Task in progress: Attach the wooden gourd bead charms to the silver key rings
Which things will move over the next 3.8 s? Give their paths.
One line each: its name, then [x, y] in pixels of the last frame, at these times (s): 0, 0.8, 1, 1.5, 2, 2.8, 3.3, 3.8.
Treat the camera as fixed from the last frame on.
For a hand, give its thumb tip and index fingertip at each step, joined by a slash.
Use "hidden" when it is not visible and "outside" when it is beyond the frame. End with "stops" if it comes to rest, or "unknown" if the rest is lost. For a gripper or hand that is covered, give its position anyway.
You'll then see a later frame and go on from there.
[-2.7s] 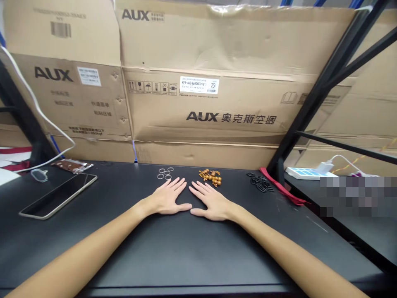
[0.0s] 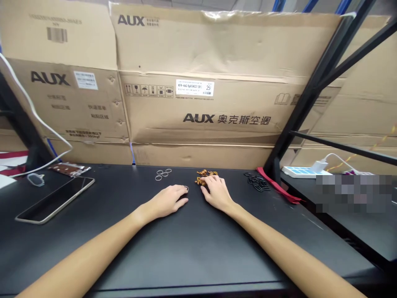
wooden gourd bead charm: [200, 181] [194, 190] [195, 195] [192, 198] [191, 199] [192, 200] stops
left hand: [188, 200]/[191, 194] [184, 195]/[188, 197] [185, 195]/[186, 198] [183, 193]/[183, 197] [187, 193]/[184, 199] [188, 194]/[188, 203] [189, 192]/[186, 204] [188, 192]/[185, 204]
right hand: [203, 186]/[200, 182] [197, 192]/[195, 188] [198, 194]/[196, 194] [193, 198]/[194, 198] [192, 199]/[193, 201] stops

